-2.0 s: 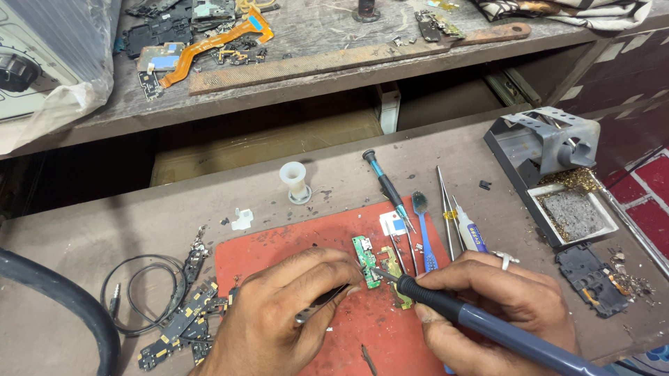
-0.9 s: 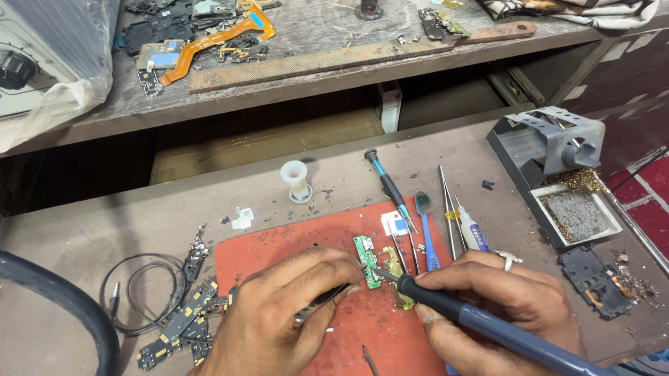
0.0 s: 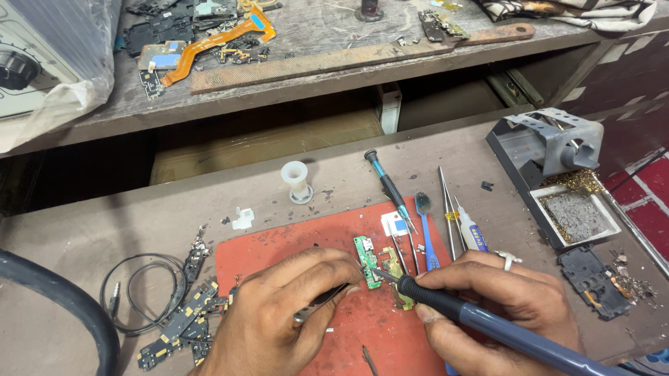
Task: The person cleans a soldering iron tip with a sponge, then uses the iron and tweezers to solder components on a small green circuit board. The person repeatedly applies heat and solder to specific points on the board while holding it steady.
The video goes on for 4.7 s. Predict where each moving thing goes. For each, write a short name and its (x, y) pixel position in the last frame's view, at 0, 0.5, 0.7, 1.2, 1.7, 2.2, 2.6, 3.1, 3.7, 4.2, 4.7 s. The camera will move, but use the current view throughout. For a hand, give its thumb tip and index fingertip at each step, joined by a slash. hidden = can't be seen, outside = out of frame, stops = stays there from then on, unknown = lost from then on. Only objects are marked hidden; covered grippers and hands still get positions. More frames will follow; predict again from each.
blue soldering iron: (491, 327) (499, 320) (500, 319) (501, 319) (506, 320) (527, 312) stops
black tweezers: (322, 299) (311, 293) (309, 292) (302, 275) (357, 273) (362, 263) (344, 228) (338, 231) (350, 259) (358, 246) (362, 242)
green circuit board with USB ports: (368, 262) (364, 261) (364, 261) (364, 261) (367, 260) (365, 250) (357, 263) (353, 266) (359, 269) (362, 266) (367, 257)
left hand: (331, 298)/(353, 276) (326, 290)/(341, 268) (332, 288)/(340, 267) (332, 268)/(332, 258) (360, 304)/(359, 250) (358, 277)/(354, 245) (348, 243)/(340, 246) (338, 247)/(333, 234) (339, 276)/(331, 259) (358, 295)/(358, 235) (377, 276)/(354, 224)
right hand: (427, 315)/(422, 285) (434, 308)/(428, 279) (435, 308)/(430, 279) (436, 307)/(431, 277) (438, 306)/(433, 277) (457, 294)/(461, 259) (460, 286)/(461, 258) (457, 291)/(456, 260) (455, 293)/(455, 262) (459, 294)/(460, 263) (457, 296)/(460, 259)

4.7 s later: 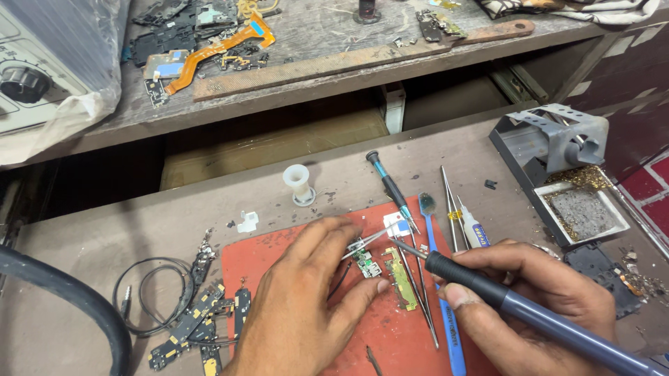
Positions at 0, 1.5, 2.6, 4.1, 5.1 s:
blue soldering iron: (531, 314) (502, 332) (476, 350) stops
black tweezers: (361, 245) (316, 238) stops
left hand: (376, 279)/(352, 228) (337, 255)/(328, 249) stops
right hand: (458, 297)/(460, 260) (434, 315)/(430, 283) (429, 333)/(417, 293) (421, 328)/(416, 290) (419, 329)/(415, 292)

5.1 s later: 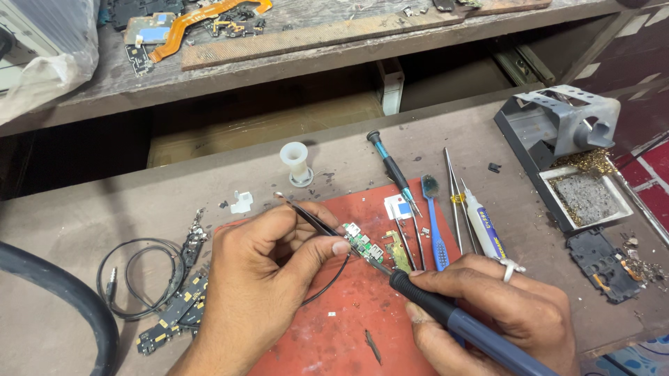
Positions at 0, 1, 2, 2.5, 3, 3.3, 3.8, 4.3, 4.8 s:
blue soldering iron: (478, 335) (503, 322) (503, 323) (509, 312) stops
black tweezers: (311, 218) (301, 213) (286, 202) (304, 220) (356, 236) (350, 227) (357, 245) (334, 228) (348, 227)
green circuit board with USB ports: (363, 243) (363, 245) (363, 249) (363, 249) (364, 250) (366, 255) (365, 260) (358, 242) (374, 241)
left hand: (338, 240)/(328, 236) (327, 233)/(321, 227) (314, 221)/(310, 201) (322, 233)/(322, 213) (328, 255)/(344, 224) (335, 250)/(336, 229) (340, 259)/(350, 234) (336, 241)/(336, 224) (343, 241)/(342, 223)
right hand: (420, 315)/(417, 278) (436, 300)/(433, 270) (436, 300)/(435, 271) (441, 280)/(439, 240) (439, 281)/(441, 236) stops

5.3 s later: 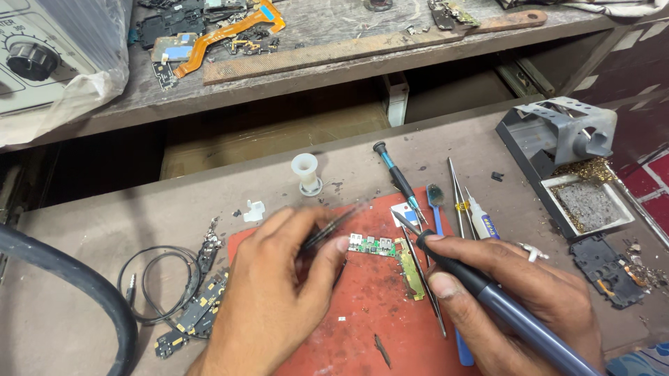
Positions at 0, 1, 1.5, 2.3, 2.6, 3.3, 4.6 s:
blue soldering iron: (504, 309) (487, 308) (484, 309) (465, 320) (464, 320) (463, 319) (457, 327)
black tweezers: (329, 227) (295, 203) (299, 205) (299, 207) (303, 208) stops
left hand: (333, 247)/(327, 228) (312, 219)/(303, 221) (319, 219)/(309, 223) (317, 222)/(303, 229) (323, 223)/(311, 227) (326, 225)/(315, 235) (324, 226)/(317, 231)
right hand: (437, 281)/(438, 241) (423, 284)/(426, 240) (422, 284)/(424, 243) (409, 300)/(410, 267) (406, 301)/(408, 268) (407, 300)/(405, 266) (402, 310)/(398, 275)

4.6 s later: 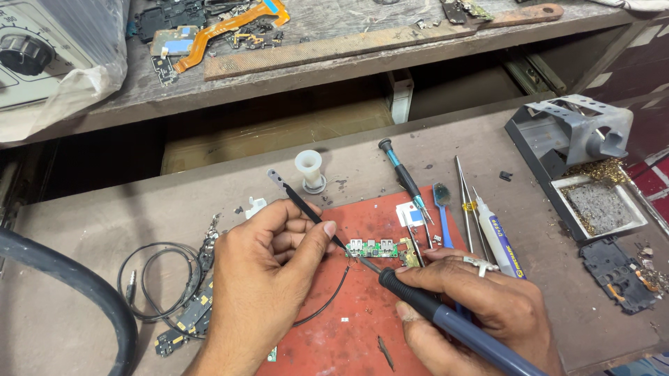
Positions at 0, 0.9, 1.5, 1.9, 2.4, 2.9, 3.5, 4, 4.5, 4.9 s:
blue soldering iron: (465, 332) (467, 328) (468, 328) (468, 329) (473, 329) (498, 301) (505, 232) (505, 230) (497, 230) (490, 234)
black tweezers: (308, 211) (305, 210) (299, 212) (295, 209) (292, 209) (292, 201) (365, 254) (394, 281) (391, 269) (381, 259)
thin black cable with narrow board: (321, 308) (321, 308) (321, 308) (321, 308) (321, 308) (301, 308) (175, 359) stops
left hand: (328, 227)/(321, 232) (323, 227)/(316, 238) (317, 226)/(310, 234) (314, 223)/(308, 227) (313, 226)/(306, 222) (311, 226)/(310, 212) (357, 268)/(364, 236) (394, 308)/(388, 274) (374, 282)/(379, 253) (378, 276)/(372, 246)
right hand: (407, 314)/(404, 278) (407, 307)/(408, 275) (409, 308)/(409, 270) (412, 307)/(413, 271) (415, 304)/(414, 267) (422, 269)/(424, 230) (447, 209)/(446, 174) (442, 216)/(442, 174) (441, 207)/(442, 171) (439, 207)/(438, 178)

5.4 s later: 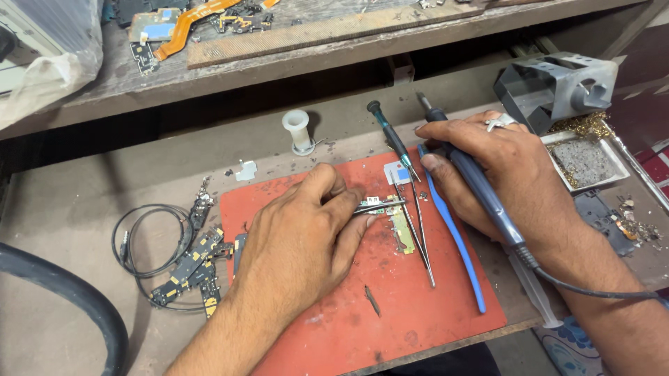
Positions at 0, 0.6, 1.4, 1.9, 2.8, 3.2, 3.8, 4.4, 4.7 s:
blue soldering iron: (480, 187) (502, 202) (526, 184) (487, 245) (527, 207) (492, 227) (502, 238) (503, 239) (497, 240)
black tweezers: (366, 208) (358, 195) (327, 159) (333, 167) (336, 166) (315, 158) (344, 206) (333, 200) (340, 210)
blue toothbrush: (452, 228) (452, 228) (452, 228) (451, 217) (484, 162) (487, 168) stops
silver tweezers: (417, 233) (417, 233) (417, 233) (426, 188) (449, 160) stops
black and teal screwdriver: (393, 139) (393, 139) (393, 139) (400, 137) (415, 132) stops
left hand: (367, 223)/(355, 201) (360, 211)/(354, 184) (313, 173)/(318, 163) (321, 179)/(324, 173) (323, 180)/(326, 174) (321, 179)/(319, 173) (336, 221)/(338, 205) (316, 218)/(338, 191) (339, 228)/(343, 209)
right hand: (430, 162)/(426, 133) (433, 174)/(435, 118) (442, 155)/(421, 130) (437, 229)/(439, 184) (480, 169)/(478, 134) (417, 201)/(403, 174) (424, 224)/(422, 207) (426, 227)/(421, 213) (423, 232)/(418, 217)

